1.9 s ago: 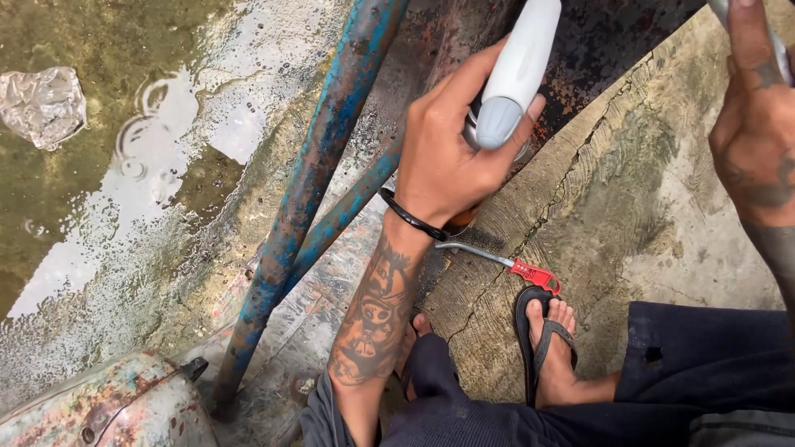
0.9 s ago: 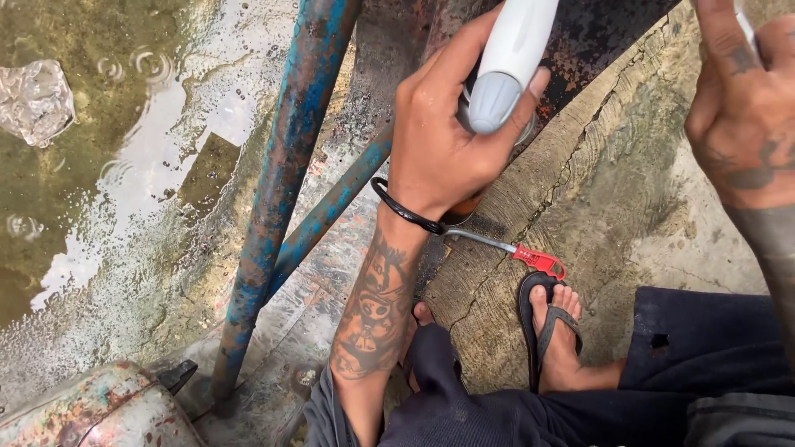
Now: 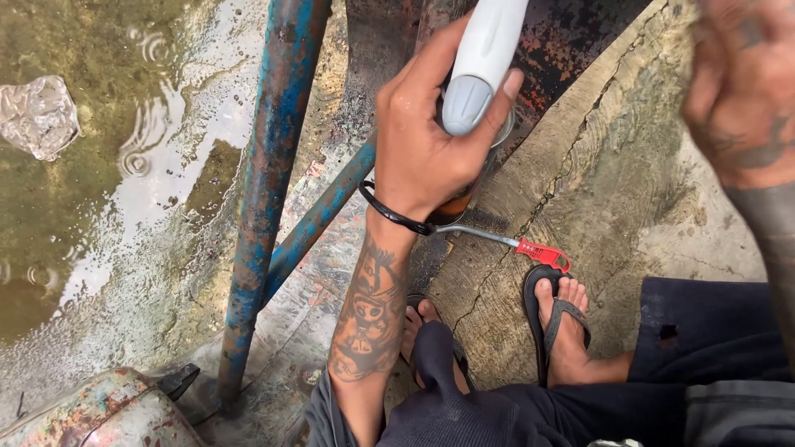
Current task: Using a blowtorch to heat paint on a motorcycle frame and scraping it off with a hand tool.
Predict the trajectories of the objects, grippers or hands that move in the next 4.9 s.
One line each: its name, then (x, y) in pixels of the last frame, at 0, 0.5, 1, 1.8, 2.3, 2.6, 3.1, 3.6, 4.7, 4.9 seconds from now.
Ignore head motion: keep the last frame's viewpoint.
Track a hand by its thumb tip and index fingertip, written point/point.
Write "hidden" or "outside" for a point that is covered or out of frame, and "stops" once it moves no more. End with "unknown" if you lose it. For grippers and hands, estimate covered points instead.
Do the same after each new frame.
white blowtorch with gas canister: (479, 62) (474, 64) (500, 39) (521, 44) (508, 43) (528, 56) (534, 51) (506, 51) (531, 31) (526, 44)
metal scraper with gray handle: hidden (697, 17) outside outside outside outside outside outside outside outside
left hand: (512, 87)/(482, 20) (512, 83)/(484, 13) (534, 71)/outside (565, 63)/outside (562, 62)/outside (580, 62)/outside (601, 57)/outside (573, 57)/(535, 7) (599, 47)/outside (579, 64)/outside
right hand: (711, 23)/outside (692, 25)/outside (590, 54)/outside (577, 48)/outside (568, 52)/(580, 5) (575, 39)/outside (583, 38)/outside (571, 27)/outside (568, 62)/(585, 10) (554, 64)/(567, 17)

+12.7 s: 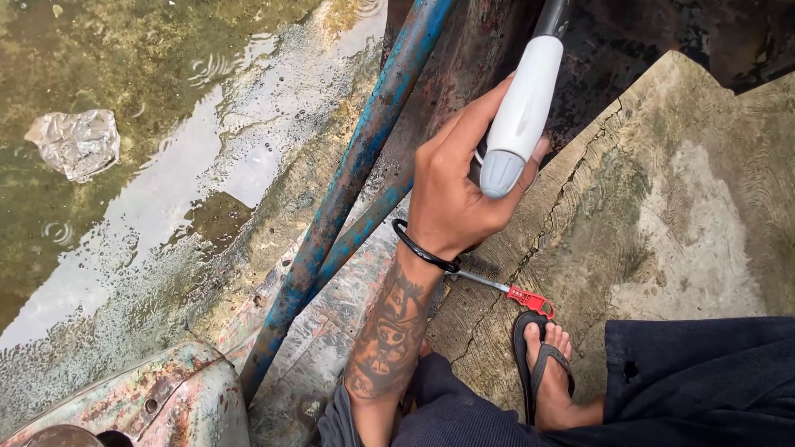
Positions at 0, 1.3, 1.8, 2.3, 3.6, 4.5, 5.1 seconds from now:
white blowtorch with gas canister: (517, 127) (519, 114) (516, 129) (498, 145) (520, 160) (505, 166) (517, 172)
metal scraper with gray handle: hidden hidden hidden (716, 126) (568, 35) (604, 16) (613, 22)
left hand: (540, 154)/(515, 81) (547, 138)/(519, 56) (543, 153)/(516, 70) (529, 164)/(510, 92) (553, 169)/(537, 98) (538, 179)/(519, 103) (551, 184)/(536, 110)

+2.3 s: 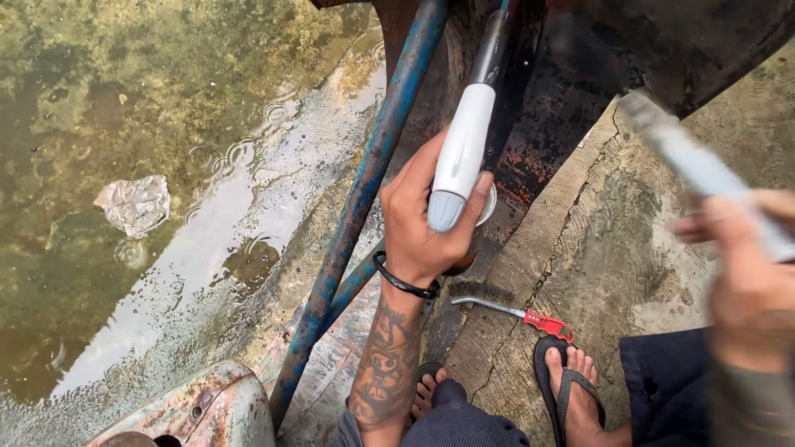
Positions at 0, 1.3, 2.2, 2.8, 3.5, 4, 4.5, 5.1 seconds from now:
white blowtorch with gas canister: (457, 169) (473, 179) (462, 185) (471, 189) (479, 170) (495, 161) (491, 167) (491, 169)
metal scraper with gray handle: (665, 134) (526, 71) (546, 56) (556, 60) (553, 56) (549, 58) (548, 41) (545, 61)
left hand: (484, 182)/(460, 127) (501, 184)/(481, 130) (491, 193)/(468, 135) (501, 197)/(481, 140) (510, 177)/(484, 117) (529, 164)/(500, 102) (528, 169)/(500, 113) (524, 173)/(498, 119)
right hand: (729, 203)/(725, 190) (507, 134)/(524, 101) (533, 124)/(551, 84) (551, 128)/(564, 89) (547, 129)/(563, 88) (546, 130)/(559, 90) (549, 120)/(555, 77) (545, 128)/(556, 90)

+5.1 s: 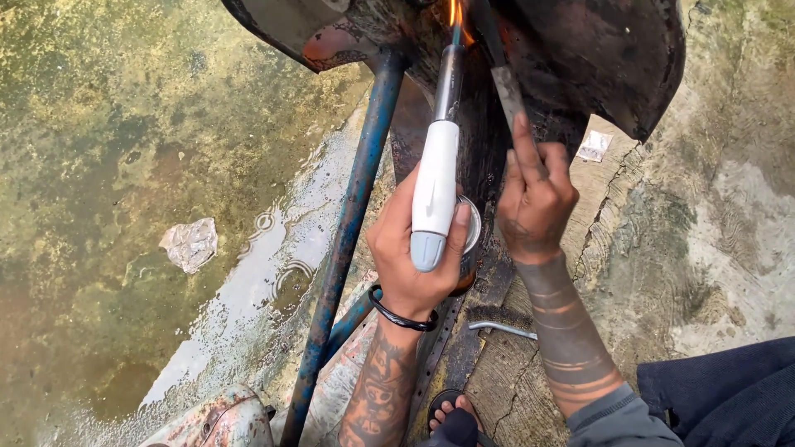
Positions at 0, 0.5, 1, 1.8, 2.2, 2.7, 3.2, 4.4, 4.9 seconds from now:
white blowtorch with gas canister: (434, 205) (433, 199) (438, 200) (435, 203) (437, 207) (436, 202) (438, 208) (451, 206) (453, 203)
metal scraper with gray handle: (507, 88) (510, 96) (513, 112) (517, 101) (520, 100) (520, 104) (516, 98) (522, 120) (511, 144)
left hand: (465, 206)/(436, 158) (459, 202)/(432, 157) (462, 203)/(437, 156) (463, 204)/(433, 155) (465, 213)/(433, 161) (465, 205)/(435, 155) (465, 211)/(437, 162) (477, 209)/(449, 162) (476, 208)/(452, 165)
right hand: (519, 151)/(520, 115) (521, 156)/(521, 121) (522, 169)/(522, 136) (522, 159)/(524, 125) (526, 156)/(528, 122) (527, 158)/(527, 127) (526, 154)/(524, 123) (528, 167)/(530, 138) (520, 188)/(515, 181)

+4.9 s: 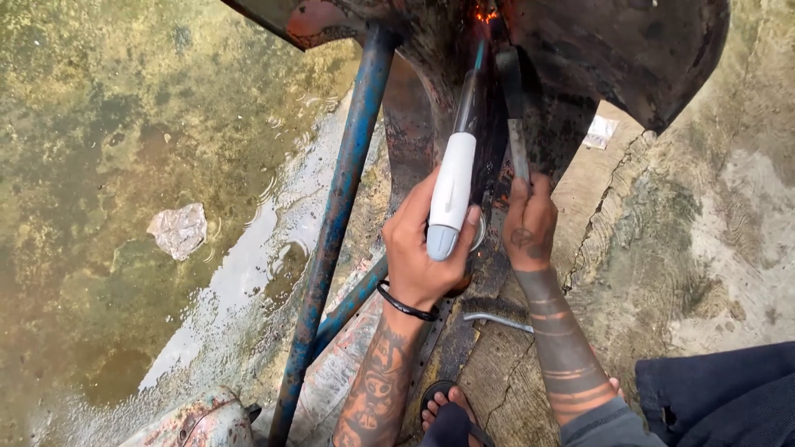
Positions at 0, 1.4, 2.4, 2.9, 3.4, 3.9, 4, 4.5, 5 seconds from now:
white blowtorch with gas canister: (450, 204) (453, 207) (453, 214) (456, 217) (456, 222) (459, 222) (460, 223) (470, 220) (460, 218)
metal scraper with gray handle: (517, 134) (526, 127) (516, 105) (523, 127) (521, 125) (523, 148) (521, 146) (524, 145) (532, 158)
left hand: (474, 210)/(450, 162) (477, 213)/(456, 168) (480, 217)/(457, 169) (482, 221)/(460, 173) (482, 224)/(462, 180) (481, 228)/(463, 185) (481, 227)/(463, 185) (491, 227)/(472, 183) (479, 226)/(462, 187)
right hand: (525, 182)/(520, 174) (527, 170)/(525, 172) (527, 152)/(531, 140) (535, 179)/(532, 169) (533, 170)/(532, 160) (533, 191)/(532, 181) (530, 192)/(532, 181) (532, 190)/(533, 173) (541, 204)/(539, 188)

